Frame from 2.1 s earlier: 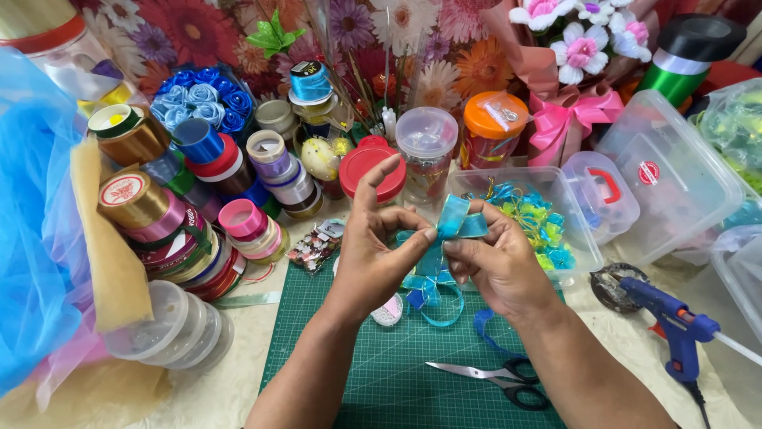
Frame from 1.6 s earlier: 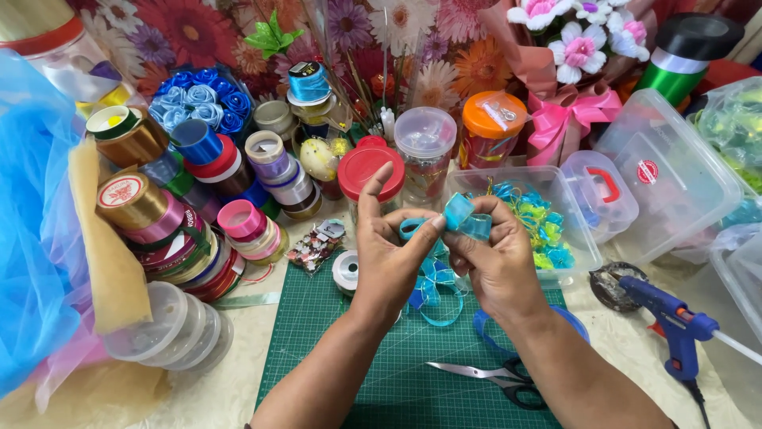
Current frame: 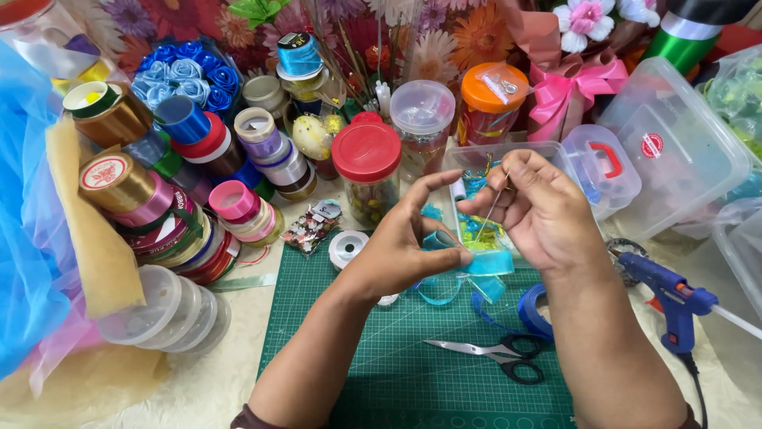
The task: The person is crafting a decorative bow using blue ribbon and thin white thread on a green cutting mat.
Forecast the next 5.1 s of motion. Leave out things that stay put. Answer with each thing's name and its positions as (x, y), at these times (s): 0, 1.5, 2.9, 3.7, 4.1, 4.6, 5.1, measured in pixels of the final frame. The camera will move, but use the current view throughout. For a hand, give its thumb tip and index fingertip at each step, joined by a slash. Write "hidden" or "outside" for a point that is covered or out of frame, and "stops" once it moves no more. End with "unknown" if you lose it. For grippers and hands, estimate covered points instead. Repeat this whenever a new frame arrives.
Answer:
turquoise sheer ribbon bow: (474, 259) (439, 303) (434, 215) (435, 218) (431, 207) (440, 200) (453, 197)
needle with white thread: (497, 200) (597, 255) (449, 215) (447, 226) (441, 216) (446, 211) hidden
left hand: (467, 261)/(462, 171) (438, 295)/(479, 227) (435, 229)/(408, 143) (430, 238)/(419, 144) (423, 230)/(410, 140) (440, 217)/(404, 135) (453, 215)/(408, 139)
right hand: (511, 161)/(507, 172) (681, 142)/(685, 141) (455, 221)/(449, 220) (453, 234)/(449, 236) (445, 224)/(445, 225) (447, 207)/(443, 209) (462, 203)/(459, 212)

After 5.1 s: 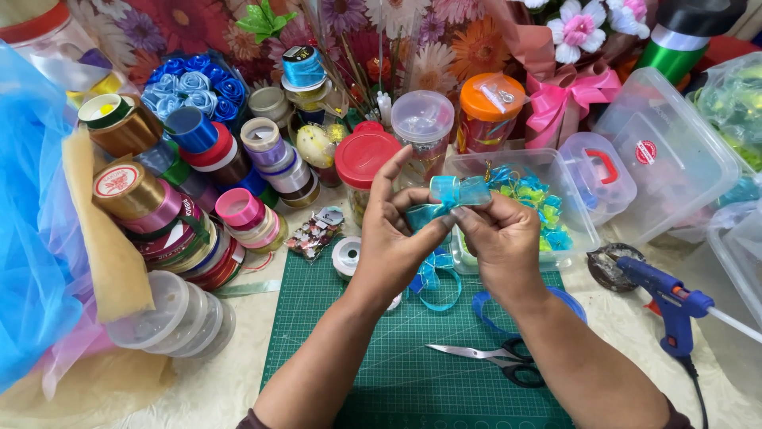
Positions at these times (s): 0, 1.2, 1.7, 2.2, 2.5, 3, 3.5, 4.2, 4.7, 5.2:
turquoise sheer ribbon bow: (448, 203) (450, 201) (439, 210) (450, 208) (442, 203) (427, 191) (479, 257) (434, 195) (481, 258) (450, 204)
needle with white thread: hidden hidden hidden hidden hidden (440, 215) (479, 230) (435, 213) (479, 243) hidden
left hand: (448, 219)/(405, 148) (446, 213)/(389, 140) (439, 214)/(388, 136) (452, 221)/(398, 145) (438, 209)/(376, 142) (424, 199)/(378, 148) (467, 258)/(456, 172) (435, 207)/(398, 166) (473, 258)/(447, 161) (448, 210)/(397, 166)
right hand: (457, 208)/(454, 217) (457, 212)/(452, 207) (446, 221)/(438, 218) (456, 211)/(448, 215) (448, 215)/(435, 211) (448, 225)/(441, 223) (488, 234)/(484, 226) (439, 219)/(435, 215) (479, 235)/(475, 231) (454, 219)/(451, 213)

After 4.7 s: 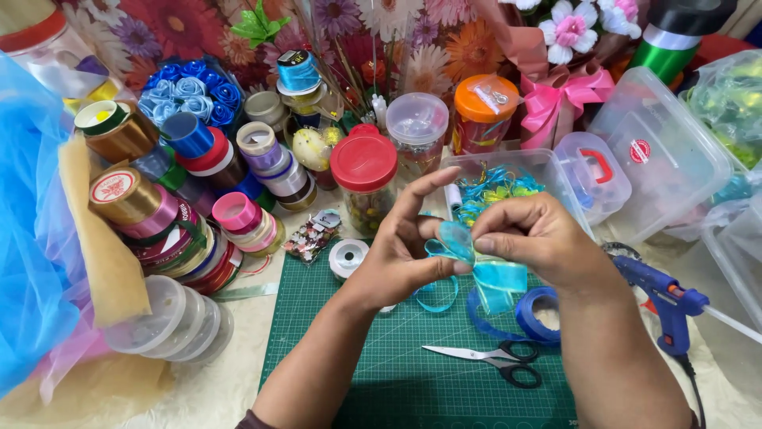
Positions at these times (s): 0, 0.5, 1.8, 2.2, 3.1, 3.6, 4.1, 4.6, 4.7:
turquoise sheer ribbon bow: (475, 260) (445, 206) (438, 201) (433, 195) (433, 201) (434, 199) (442, 227) (433, 204) (424, 198)
left hand: (467, 259)/(440, 164) (442, 212)/(391, 169) (435, 205)/(422, 194) (427, 199)/(392, 172) (430, 203)/(398, 170) (430, 200)/(380, 162) (448, 237)/(418, 162) (430, 206)/(400, 160) (425, 200)/(403, 158)
right hand: (473, 236)/(469, 232) (449, 221)/(447, 215) (443, 207)/(437, 207) (436, 213)/(433, 214) (439, 204)/(435, 209) (440, 201)/(436, 206) (445, 218)/(446, 210) (470, 186)/(441, 179) (458, 198)/(432, 189)

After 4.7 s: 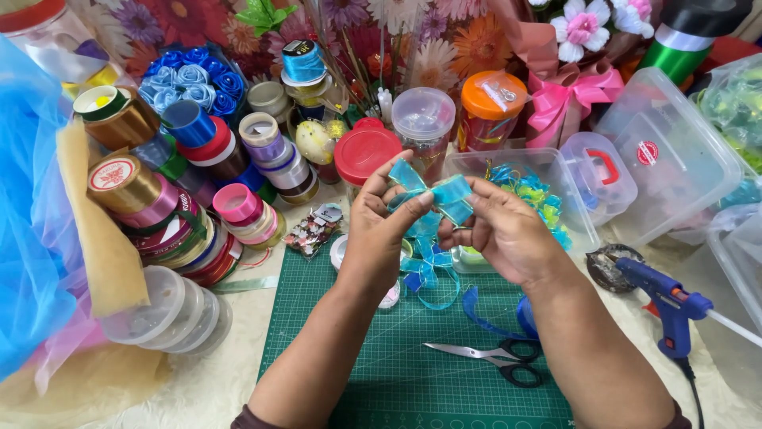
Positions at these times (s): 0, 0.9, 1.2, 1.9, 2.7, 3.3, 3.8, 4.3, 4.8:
turquoise sheer ribbon bow: (431, 194) (434, 191) (443, 199) (454, 199) (448, 197) (449, 200) (430, 187) (290, 139) (263, 139)
needle with white thread: hidden hidden hidden hidden hidden hidden (431, 206) (438, 187) (504, 171)
left hand: (433, 196)/(411, 153) (437, 195)/(422, 177) (443, 203)/(411, 172) (451, 208)/(413, 161) (442, 207)/(402, 163) (443, 209)/(406, 165) (423, 195)/(376, 157) (288, 152)/(233, 147) (257, 149)/(204, 147)
right hand: (466, 195)/(439, 185) (442, 209)/(433, 195) (451, 211)/(448, 203) (464, 202)/(460, 195) (456, 203)/(457, 211) (459, 210)/(459, 209) (442, 210)/(431, 206) (532, 210)/(529, 206) (696, 195)/(693, 195)

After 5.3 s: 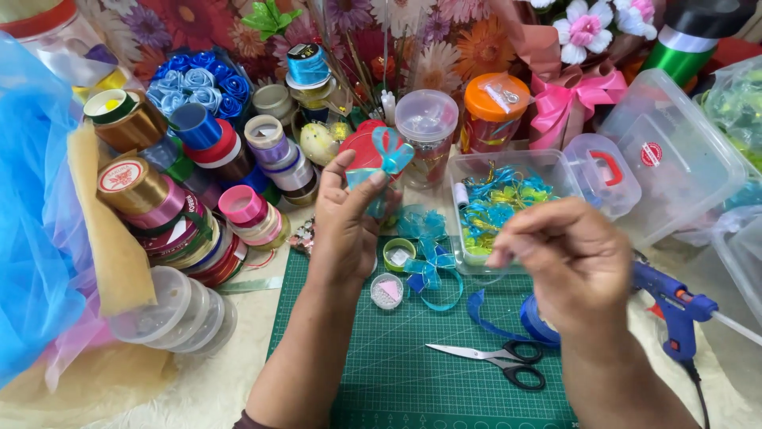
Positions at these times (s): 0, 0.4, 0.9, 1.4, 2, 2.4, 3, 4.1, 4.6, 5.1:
turquoise sheer ribbon bow: (386, 164) (436, 195) (438, 196) (443, 198) (441, 198) (445, 204) (447, 199) (392, 162) (441, 194) (441, 195)
needle with white thread: (491, 272) (443, 212) (442, 214) (445, 214) (442, 212) (447, 219) (456, 215) (537, 283) (440, 212) (443, 210)
left hand: (380, 176)/(353, 155) (426, 202)/(403, 172) (429, 207)/(407, 175) (433, 207)/(405, 174) (432, 205)/(413, 178) (437, 210)/(414, 176) (442, 207)/(395, 174) (388, 171)/(343, 148) (432, 201)/(416, 178) (433, 204)/(416, 178)
right hand: (517, 240)/(520, 231) (448, 217)/(448, 212) (449, 217)/(445, 211) (451, 218)/(447, 215) (448, 215)/(444, 213) (449, 216)/(447, 221) (460, 218)/(466, 211) (717, 406)/(716, 411) (455, 215)/(450, 206) (458, 213)/(449, 206)

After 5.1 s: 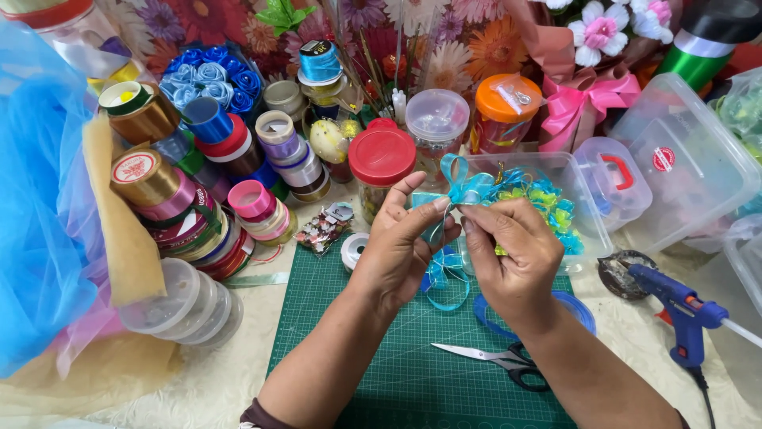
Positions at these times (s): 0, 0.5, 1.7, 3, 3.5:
turquoise sheer ribbon bow: (454, 194) (457, 197) (430, 177) (453, 204) (448, 193)
needle with white thread: (456, 210) (460, 215) (494, 253) (458, 235) (462, 228)
left hand: (444, 203)/(427, 177) (449, 210)/(432, 181) (423, 187)/(375, 155) (445, 211)/(428, 173) (440, 202)/(413, 170)
right hand: (471, 213)/(462, 206) (472, 213)/(469, 212) (651, 376)/(642, 360) (467, 247)/(487, 219) (471, 247)/(480, 229)

